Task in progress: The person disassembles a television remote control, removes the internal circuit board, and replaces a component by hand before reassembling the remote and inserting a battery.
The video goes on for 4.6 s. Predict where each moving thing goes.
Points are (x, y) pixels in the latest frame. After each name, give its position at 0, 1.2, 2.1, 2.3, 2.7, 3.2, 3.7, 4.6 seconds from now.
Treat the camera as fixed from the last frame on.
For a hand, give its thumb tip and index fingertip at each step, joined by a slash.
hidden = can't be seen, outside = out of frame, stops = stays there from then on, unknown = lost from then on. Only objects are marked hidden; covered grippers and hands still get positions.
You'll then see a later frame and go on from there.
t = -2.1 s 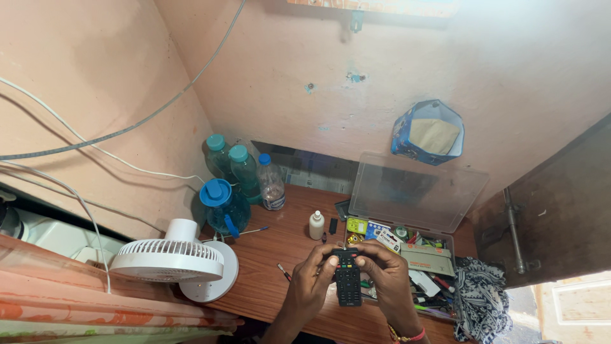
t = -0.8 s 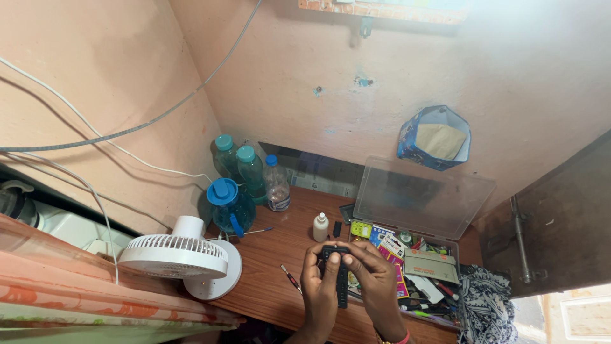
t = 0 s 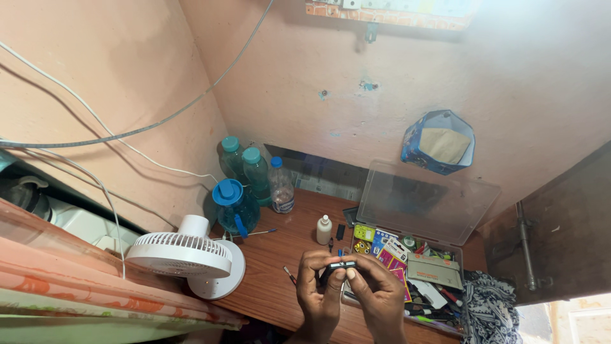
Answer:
black TV remote control: (339, 270) (346, 261) (333, 262) (335, 263) (344, 258) (330, 261) (330, 262) (349, 234)
left hand: (342, 270)/(337, 262) (340, 266)/(337, 258) (317, 247)/(319, 239) (318, 239)/(322, 235) (338, 260)/(336, 244) (325, 257)/(321, 248) (323, 253)/(323, 251) (339, 266)/(338, 250)
right hand: (351, 273)/(347, 258) (349, 265)/(352, 256) (339, 257)/(336, 242) (340, 250)/(336, 240) (351, 237)/(345, 229) (341, 256)/(332, 249) (339, 255)/(335, 254) (361, 231)/(355, 226)

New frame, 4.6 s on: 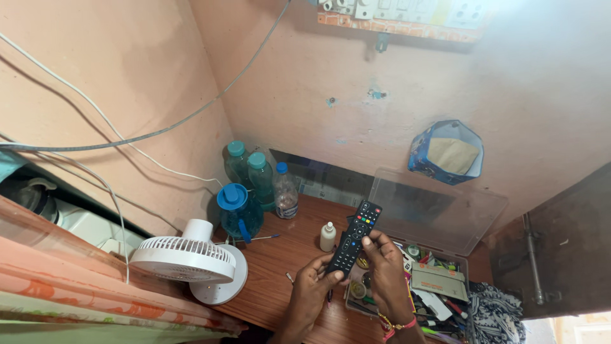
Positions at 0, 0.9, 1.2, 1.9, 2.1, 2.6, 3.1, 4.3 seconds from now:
black TV remote control: (353, 241) (354, 242) (352, 247) (362, 258) (367, 260) (358, 246) (353, 244) (361, 256)
left hand: (342, 272)/(342, 257) (328, 262)/(327, 247) (327, 257)/(328, 248) (330, 260)/(331, 247) (336, 262)/(334, 249) (329, 253)/(327, 241) (328, 248)/(325, 237) (337, 257)/(339, 249)
right hand: (365, 238)/(359, 233) (335, 262)/(337, 241) (341, 259)/(343, 243) (340, 262)/(349, 248) (344, 264)/(354, 247) (339, 255)/(346, 237) (340, 251)/(355, 233) (345, 262)/(350, 242)

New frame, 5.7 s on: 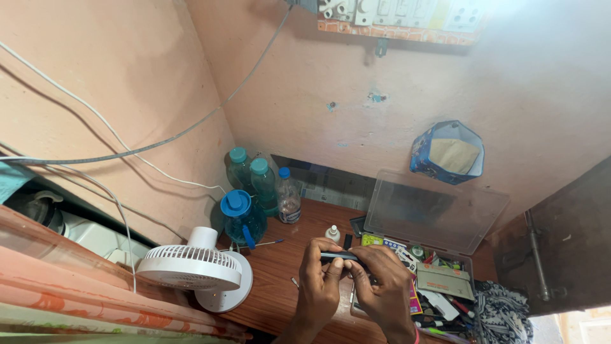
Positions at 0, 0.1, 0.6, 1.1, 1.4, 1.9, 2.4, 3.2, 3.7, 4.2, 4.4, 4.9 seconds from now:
black TV remote control: (357, 259) (356, 258) (358, 257) (359, 254) (352, 260) (350, 269) (353, 257) (347, 247) (341, 248) (339, 252) stops
left hand: (339, 258)/(338, 249) (340, 255)/(338, 247) (332, 253)/(339, 246) (337, 249)/(340, 236) (335, 254)/(341, 250) (340, 257)/(342, 251) (349, 265)/(348, 253) (338, 256)/(315, 220) (348, 253)/(337, 237) (344, 258)/(334, 245) (344, 261)/(332, 249) (339, 260)/(328, 251)
right hand: (349, 262)/(350, 252) (347, 258)/(350, 249) (351, 261)/(356, 250) (363, 252)/(363, 245) (363, 258)/(359, 255) (358, 267)/(353, 259) (370, 254)/(367, 240) (367, 256)/(365, 245) (365, 259)/(362, 243) (361, 264)/(360, 247) (363, 267)/(361, 252) (362, 272)/(361, 250)

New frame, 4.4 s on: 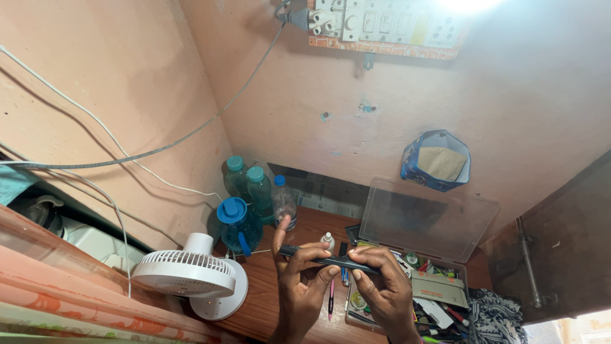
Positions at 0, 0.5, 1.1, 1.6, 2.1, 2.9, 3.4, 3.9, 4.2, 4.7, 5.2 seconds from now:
black TV remote control: (330, 261) (328, 259) (328, 261) (330, 263) (335, 264) (348, 261) (353, 265) (359, 263) (366, 263) (377, 276) (355, 266)
left hand: (337, 267)/(325, 255) (331, 266)/(321, 257) (327, 267)/(316, 259) (338, 271)/(326, 258) (324, 267)/(327, 256) (326, 266)/(329, 256) (330, 269)/(334, 259) (322, 265)/(330, 258) (331, 270)/(337, 259) (333, 274)/(333, 266) (326, 266)/(328, 256)
right hand: (355, 273)/(353, 258) (354, 278)/(353, 256) (364, 277)/(357, 259) (347, 277)/(347, 259) (340, 274)/(346, 255) (349, 271)/(360, 258) (357, 273)/(367, 260) (358, 275)/(369, 259) (339, 273)/(345, 257) (338, 278)/(352, 267) (351, 276)/(354, 255)

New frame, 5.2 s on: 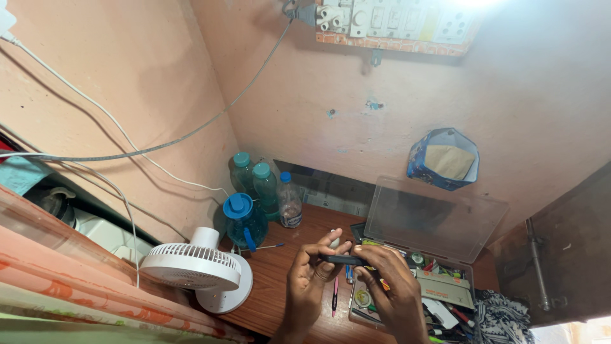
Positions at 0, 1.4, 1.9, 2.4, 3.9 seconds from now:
black TV remote control: (360, 262) (339, 287) (341, 273) (343, 266) (337, 242)
left hand: (330, 261)/(333, 251) (327, 245)/(333, 249) (340, 260)/(341, 252) (345, 261)/(343, 250) (342, 249)/(330, 233)
right hand: (356, 272)/(359, 250) (350, 242)/(342, 246) (356, 233)/(347, 232) (359, 231)/(352, 230) (366, 245)/(364, 236)

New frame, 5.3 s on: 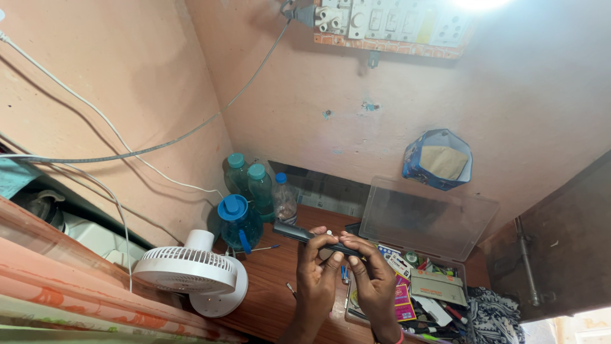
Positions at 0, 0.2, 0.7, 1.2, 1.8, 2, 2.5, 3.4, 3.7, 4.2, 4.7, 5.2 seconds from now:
black TV remote control: (320, 241) (320, 242) (317, 244) (320, 243) (333, 248) (339, 249) (343, 253) (348, 252) (344, 248) (344, 243) (347, 247) (348, 249)
left hand: (339, 255)/(335, 240) (341, 254)/(338, 242) (340, 254)/(336, 243) (332, 255)/(275, 224) (323, 253)/(318, 241) (328, 256)/(322, 244) (327, 258)/(326, 248) (318, 255)/(327, 243) (311, 243)/(317, 235) (302, 240)/(310, 235) (308, 243)/(310, 240) (328, 260)/(323, 247)
right hand: (350, 257)/(346, 244) (350, 256)/(348, 244) (348, 259)/(346, 248) (350, 259)/(348, 246) (353, 259)/(350, 245) (344, 259)/(351, 244) (342, 262)/(351, 250) (355, 259)/(361, 245) (352, 267)/(363, 232) (359, 261)/(368, 227) (367, 257)/(369, 233) (366, 253)/(365, 239)

